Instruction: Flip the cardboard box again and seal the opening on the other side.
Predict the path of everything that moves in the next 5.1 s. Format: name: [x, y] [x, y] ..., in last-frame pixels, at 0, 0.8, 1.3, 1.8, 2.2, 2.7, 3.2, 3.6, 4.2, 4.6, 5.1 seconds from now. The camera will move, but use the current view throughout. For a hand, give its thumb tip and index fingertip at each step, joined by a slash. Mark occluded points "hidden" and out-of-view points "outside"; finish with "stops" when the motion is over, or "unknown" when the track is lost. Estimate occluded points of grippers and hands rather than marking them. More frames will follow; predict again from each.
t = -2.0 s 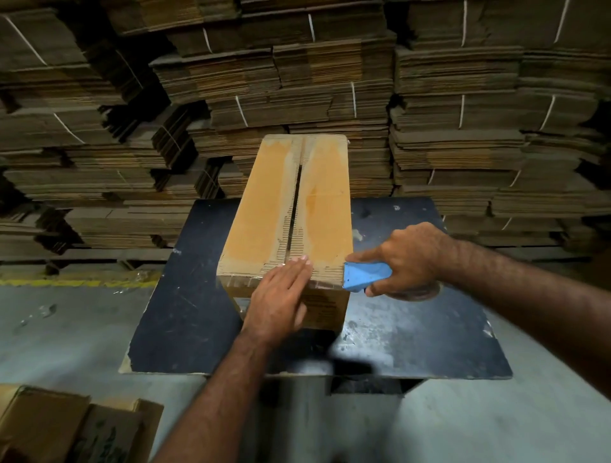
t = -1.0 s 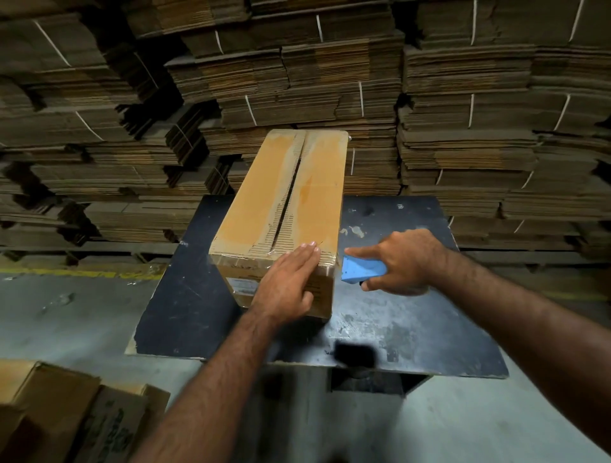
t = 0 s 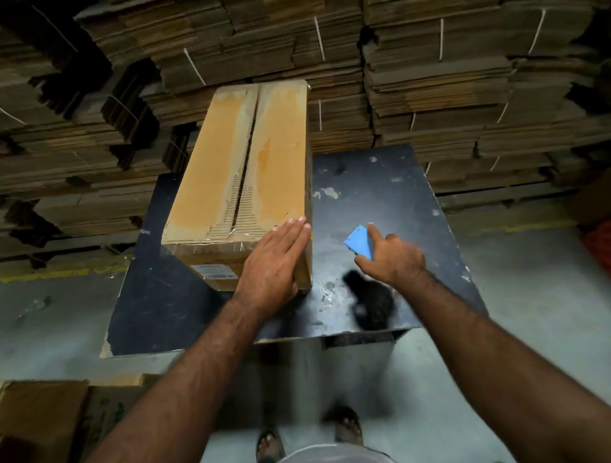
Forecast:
brown cardboard box: [244, 181] [232, 190] [214, 196] [203, 188] [207, 184] [210, 185] [214, 184] [219, 185] [223, 184] stops
blue tape dispenser: [368, 250] [388, 277] stops
left hand: [296, 280]/[306, 220] [287, 264]/[291, 210] [135, 228]/[145, 239] [162, 249]/[165, 253] [156, 244]/[162, 243] [142, 235]/[164, 225] [170, 249]/[176, 220] [179, 249]/[190, 220] [191, 239]/[200, 215] [203, 239]/[209, 217] [211, 245]/[219, 223]
right hand: [358, 257]/[371, 224] [341, 229]/[348, 214] [177, 228]/[182, 216] [167, 244]/[175, 230] [172, 248]/[185, 227] [186, 249]/[185, 226] [202, 248]/[196, 221] [206, 244]/[215, 218] [214, 239]/[229, 216] [230, 232]/[246, 213] [235, 237]/[253, 221]

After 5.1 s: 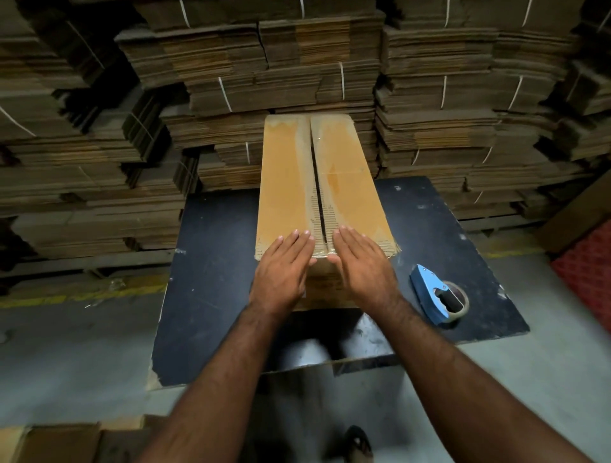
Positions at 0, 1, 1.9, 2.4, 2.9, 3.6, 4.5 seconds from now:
brown cardboard box: [321, 204] [325, 201] [330, 203] [333, 205] [336, 202] [338, 202] [325, 202]
left hand: [308, 261]/[310, 240] [316, 265]/[317, 239] [340, 259]/[344, 230] [373, 253]/[361, 230] [369, 278]/[385, 240] [359, 264]/[387, 237] [355, 259]/[385, 234]
right hand: [332, 253]/[339, 238] [342, 256]/[338, 241] [374, 256]/[368, 234] [386, 253]/[381, 230] [378, 284]/[389, 240] [362, 286]/[403, 244] [352, 268]/[402, 256]

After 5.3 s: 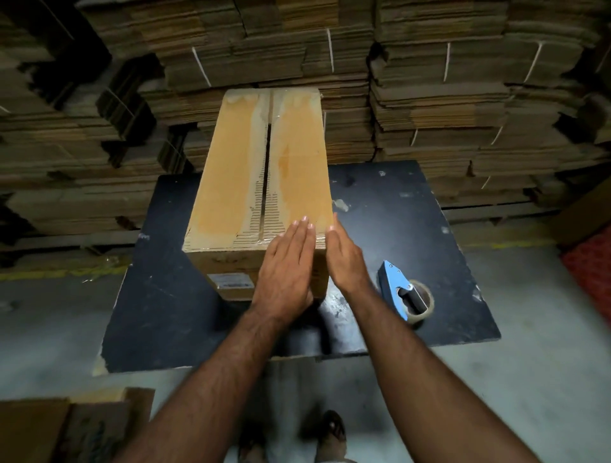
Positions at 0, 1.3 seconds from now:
brown cardboard box: [263, 189] [296, 213]
left hand: [302, 282]/[306, 228] [263, 231]/[231, 214]
right hand: [331, 227]/[333, 216] [353, 219]/[354, 198]

